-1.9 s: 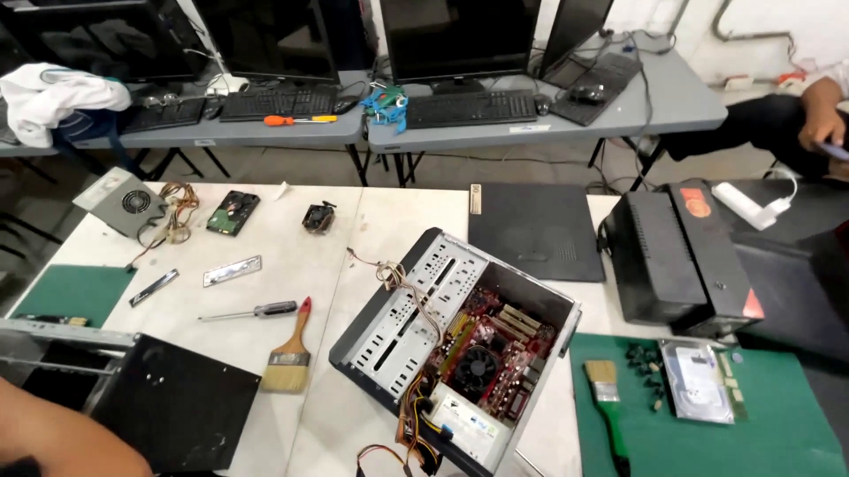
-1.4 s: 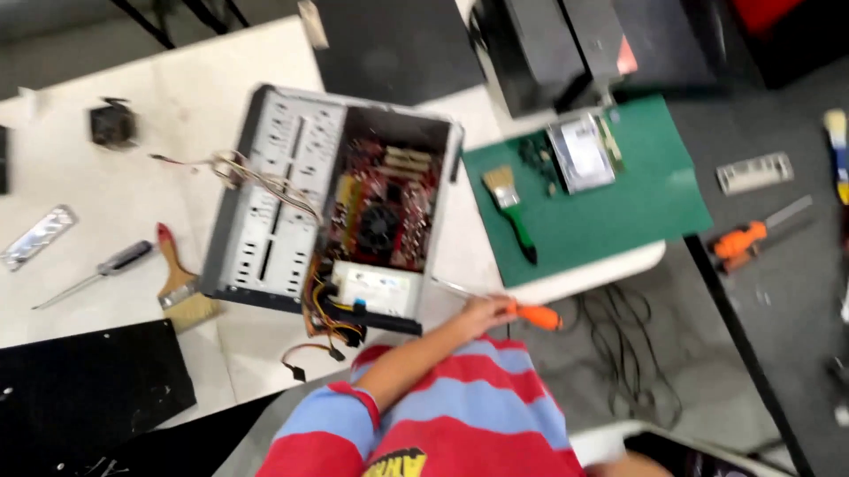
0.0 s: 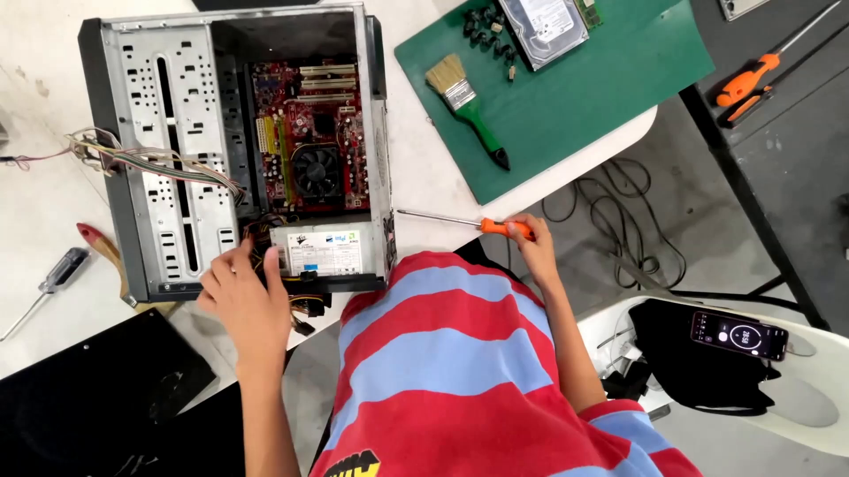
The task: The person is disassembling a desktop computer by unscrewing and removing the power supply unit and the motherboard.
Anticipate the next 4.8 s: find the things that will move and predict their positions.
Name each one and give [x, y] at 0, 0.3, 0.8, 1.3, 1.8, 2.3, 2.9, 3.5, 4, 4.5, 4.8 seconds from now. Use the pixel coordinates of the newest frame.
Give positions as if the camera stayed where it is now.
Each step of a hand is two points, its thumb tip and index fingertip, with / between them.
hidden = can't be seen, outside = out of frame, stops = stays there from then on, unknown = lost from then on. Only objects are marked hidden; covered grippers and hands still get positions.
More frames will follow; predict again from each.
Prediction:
left hand: [272, 252]/[249, 243] [276, 256]/[270, 242] [262, 260]/[273, 240] [264, 261]/[274, 241] [270, 257]/[276, 240] [269, 256]/[276, 239] [268, 250]/[275, 244] [406, 209]/[406, 200] [399, 200]/[403, 203] [411, 197]/[410, 202] [419, 200]/[417, 205]
right hand: [509, 223]/[507, 220] [506, 222]/[505, 220] [503, 224]/[505, 218] [522, 189]/[518, 182] [526, 184]/[523, 207] [529, 182]/[510, 193] [535, 187]/[525, 177] [518, 208]/[516, 209] [504, 235]/[514, 197] [513, 230]/[502, 207] [521, 206]/[509, 199]

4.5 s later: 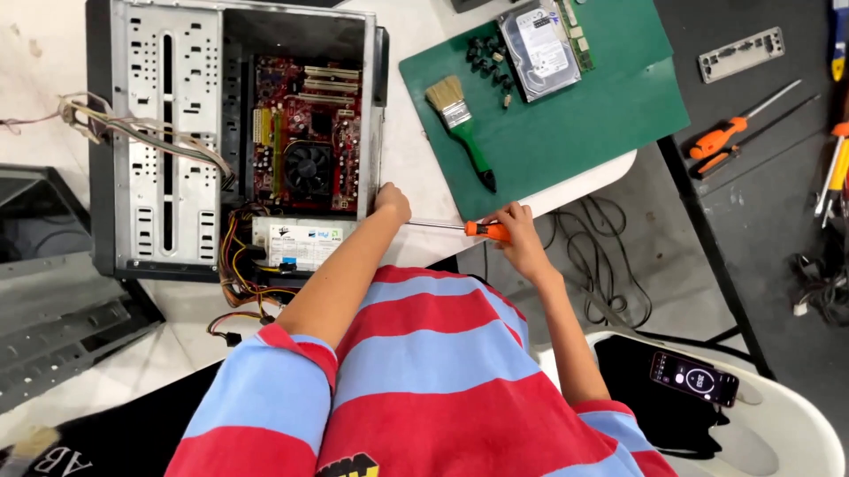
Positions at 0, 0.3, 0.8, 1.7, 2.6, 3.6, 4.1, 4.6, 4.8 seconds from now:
orange-handled screwdriver: [456, 228] [460, 222] [504, 210] [498, 184] [535, 192] [587, 226] [579, 238] [510, 230] [470, 253]
left hand: [398, 205]/[397, 210] [405, 209]/[403, 214] [383, 221]/[386, 219] [398, 207]/[395, 212] [397, 133]/[401, 131] [499, 97]/[495, 99] [534, 63]/[529, 72] [431, 76]/[426, 72] [295, 202]/[279, 188]
right hand: [493, 248]/[485, 224] [503, 225]/[492, 216] [524, 212]/[516, 206] [519, 205]/[523, 193] [539, 220]/[550, 214] [583, 260]/[597, 254] [573, 267]/[587, 260] [521, 249]/[524, 238] [495, 262]/[490, 253]

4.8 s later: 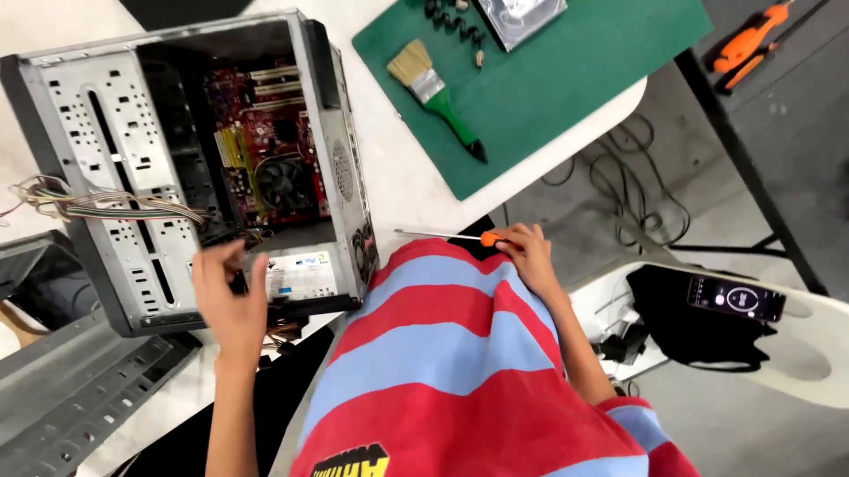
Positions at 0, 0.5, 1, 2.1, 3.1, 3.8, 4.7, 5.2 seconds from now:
orange-handled screwdriver: [467, 237] [451, 262] [450, 260] [454, 257] stops
left hand: [265, 252]/[244, 244] [311, 318]/[252, 244] [298, 315]/[246, 246] [364, 321]/[331, 261] [456, 259]/[461, 256] [456, 259]/[458, 261] [453, 257]/[458, 254] [445, 264]/[450, 256]
right hand: [493, 243]/[488, 233] [479, 262]/[473, 253] [479, 259]/[470, 254] [504, 249]/[497, 254] [522, 251]/[519, 250] [518, 235]/[515, 250] [521, 222]/[509, 235] [520, 230]/[519, 240]

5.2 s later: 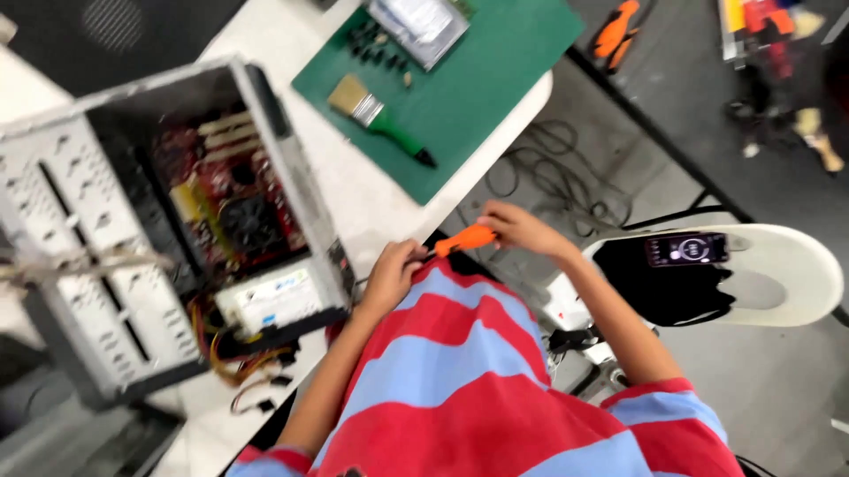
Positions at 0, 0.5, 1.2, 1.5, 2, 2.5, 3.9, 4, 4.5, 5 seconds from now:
left hand: [420, 263]/[423, 254] [368, 265]/[370, 264] [353, 285]/[352, 265] [356, 279]/[363, 266] [353, 273]/[362, 267] [349, 277]/[358, 274] [358, 269]/[364, 263] [359, 271]/[364, 263] [350, 277]/[365, 269] [352, 281]/[356, 274]
right hand: [480, 216]/[481, 226] [481, 205]/[462, 215] [473, 232]/[468, 212] [467, 246]/[461, 219] [471, 250]/[468, 233] [481, 239]/[478, 240] [468, 259]/[472, 245] [468, 257]/[476, 247] [467, 242]/[462, 226] [469, 251]/[464, 239]

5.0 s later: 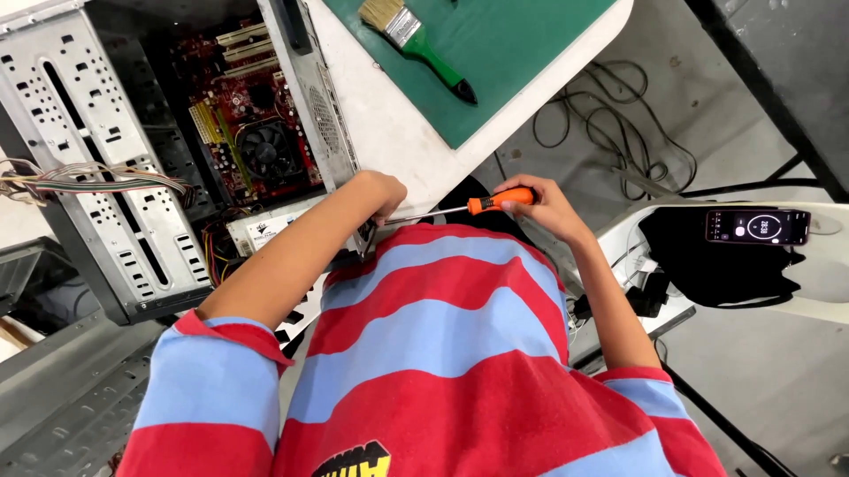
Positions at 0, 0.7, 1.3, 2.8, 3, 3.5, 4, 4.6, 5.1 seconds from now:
orange-handled screwdriver: [458, 209] [459, 215] [459, 211] [455, 200] [457, 199] [458, 203] [462, 204] [513, 171] [430, 99]
left hand: [374, 225]/[379, 218] [375, 217]/[376, 217] [375, 215]/[375, 216] [386, 218]/[385, 215] [386, 221]/[380, 221] [377, 224]/[385, 215] [391, 216]/[402, 212] [422, 184]/[425, 177] [384, 220]/[371, 216]
right hand: [501, 206]/[497, 192] [505, 211]/[502, 199] [504, 199]/[499, 196] [506, 188]/[503, 167] [499, 204]/[506, 167] [502, 209]/[509, 173] [499, 208]/[497, 193] [553, 180]/[549, 158] [448, 132]/[467, 121]

